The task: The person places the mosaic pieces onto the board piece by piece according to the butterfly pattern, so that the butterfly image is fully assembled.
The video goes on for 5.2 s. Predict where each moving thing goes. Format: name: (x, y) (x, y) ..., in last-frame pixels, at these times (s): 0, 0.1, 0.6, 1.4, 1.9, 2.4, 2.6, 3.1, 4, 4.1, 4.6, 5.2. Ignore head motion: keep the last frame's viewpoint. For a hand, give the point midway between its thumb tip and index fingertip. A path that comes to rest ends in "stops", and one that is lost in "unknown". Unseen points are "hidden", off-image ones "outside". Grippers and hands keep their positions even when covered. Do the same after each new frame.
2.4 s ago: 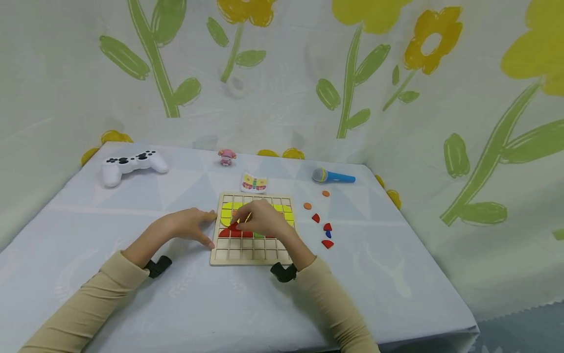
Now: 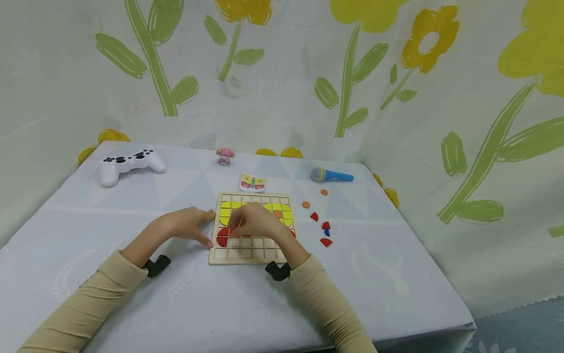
orange round mosaic piece: (306, 204) (306, 204) (306, 205) (305, 205) (306, 206) (284, 200) (267, 204) (238, 229) (234, 241) stops
right hand: (228, 233) (236, 224) (288, 197) (302, 209) (302, 209) (281, 199) (266, 204) (237, 228) (231, 241) (231, 241) (260, 216) (306, 208)

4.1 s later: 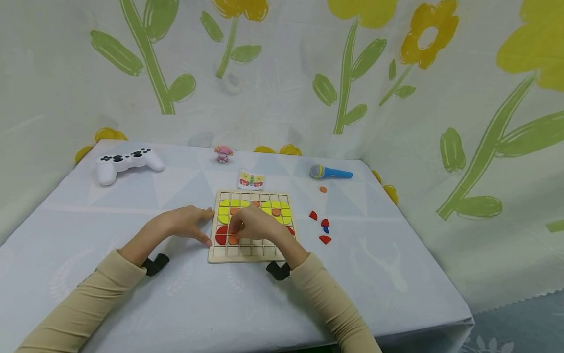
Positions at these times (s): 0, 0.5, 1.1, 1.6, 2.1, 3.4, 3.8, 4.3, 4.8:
red quarter-circle mosaic piece: (314, 216) (314, 216) (314, 216) (312, 213) (310, 211) (263, 210) (251, 229) (246, 238) (246, 238)
right hand: (230, 239) (259, 213) (305, 205) (309, 215) (307, 215) (259, 212) (247, 228) (242, 236) (245, 239)

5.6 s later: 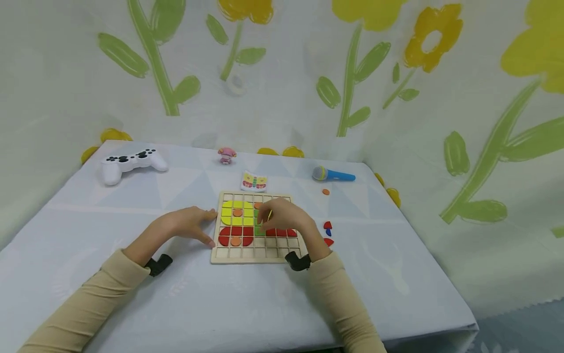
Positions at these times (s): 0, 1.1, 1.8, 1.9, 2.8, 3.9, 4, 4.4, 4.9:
blue semicircle mosaic piece: (329, 232) (328, 232) (327, 233) (325, 232) (273, 238) (259, 238) stops
right hand: (257, 229) (329, 234) (328, 235) (326, 235) (272, 242) (259, 242) (259, 242) (268, 237) (302, 237)

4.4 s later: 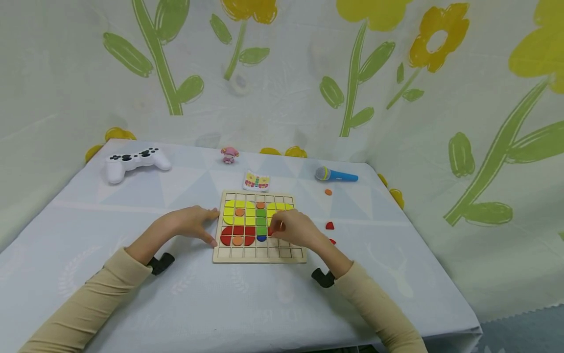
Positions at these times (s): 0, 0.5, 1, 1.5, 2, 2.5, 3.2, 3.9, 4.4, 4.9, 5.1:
red quarter-circle mosaic piece: (332, 241) (332, 241) (332, 241) (330, 244) (328, 245) (319, 243) (278, 238) (273, 240) stops
right hand: (270, 237) (304, 237) (327, 245) (328, 248) (325, 249) (315, 245) (274, 242) (270, 243) (279, 234) (313, 210) (320, 203)

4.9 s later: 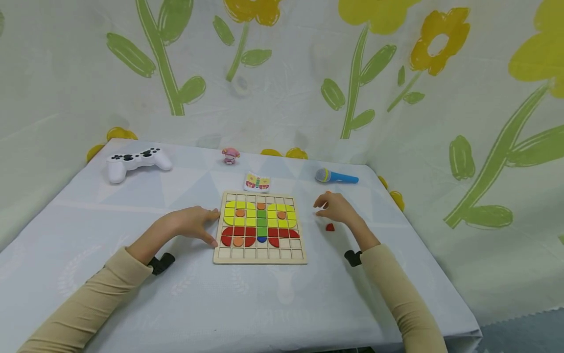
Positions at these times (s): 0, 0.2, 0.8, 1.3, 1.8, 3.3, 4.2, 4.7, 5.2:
orange round mosaic piece: (329, 194) (329, 194) (329, 194) (330, 199) (321, 202) (285, 241) stops
right hand: (314, 211) (320, 205) (327, 196) (328, 201) (318, 203) (280, 246) (305, 233) (324, 235) (334, 232)

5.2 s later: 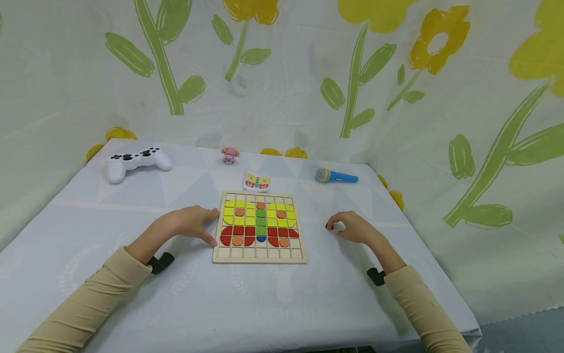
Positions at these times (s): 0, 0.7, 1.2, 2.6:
red quarter-circle mosaic piece: (330, 227) (330, 227) (326, 229) (298, 240)
right hand: (333, 232) (330, 230) (329, 231) (296, 242)

